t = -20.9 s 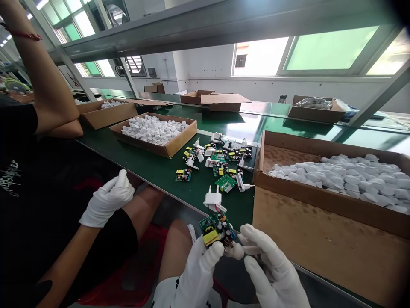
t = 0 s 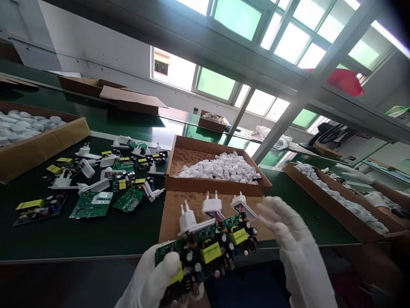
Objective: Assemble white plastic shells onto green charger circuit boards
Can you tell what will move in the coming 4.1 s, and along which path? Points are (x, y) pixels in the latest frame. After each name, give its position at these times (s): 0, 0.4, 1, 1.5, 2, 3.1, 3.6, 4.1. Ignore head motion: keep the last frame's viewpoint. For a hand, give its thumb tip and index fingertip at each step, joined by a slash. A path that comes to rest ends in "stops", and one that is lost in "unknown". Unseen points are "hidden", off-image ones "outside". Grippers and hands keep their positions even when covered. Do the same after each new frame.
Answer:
green charger circuit board with white plug: (239, 234) (212, 217) (199, 220) (195, 222) (203, 225) (180, 215) hidden hidden
green charger circuit board with white plug: (209, 251) (186, 230) (170, 237) (169, 238) (173, 237) (147, 240) (49, 231) (92, 221)
green charger circuit board with white plug: (176, 267) (156, 243) (134, 254) (134, 255) (140, 250) (113, 262) (5, 283) (35, 268)
left hand: (185, 245)/(203, 251) (173, 230)/(175, 214) (155, 241)/(151, 212) (152, 237)/(156, 219) (164, 232)/(157, 214) (123, 241)/(124, 223) (4, 244)/(24, 221) outside
right hand: (265, 223)/(260, 202) (208, 220)/(209, 210) (197, 224)/(199, 213) (192, 223)/(194, 215) (194, 228)/(201, 216) (185, 206)/(176, 214) (128, 171)/(135, 161) (91, 171)/(93, 177)

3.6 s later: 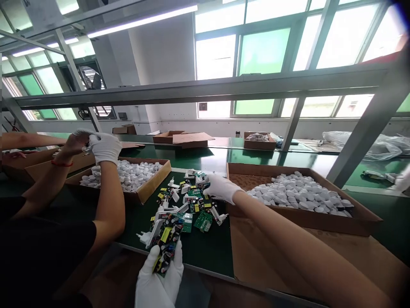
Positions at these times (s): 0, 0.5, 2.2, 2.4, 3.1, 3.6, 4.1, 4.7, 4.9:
green charger circuit board with white plug: (168, 234) (190, 232) hidden (278, 242) (258, 248) stops
green charger circuit board with white plug: (161, 260) (174, 254) (236, 250) (244, 237) (228, 210) (227, 174) (231, 178) (235, 181) (239, 184)
left hand: (160, 236)/(163, 224) (130, 149)/(153, 148) (240, 233)/(243, 260) (254, 227)/(238, 239) (237, 206)/(231, 196) (223, 169)/(227, 166) (225, 174)/(227, 170) (232, 173)/(239, 173) (237, 175)/(241, 174)
right hand: (203, 195)/(205, 187) (191, 196)/(188, 200) unknown

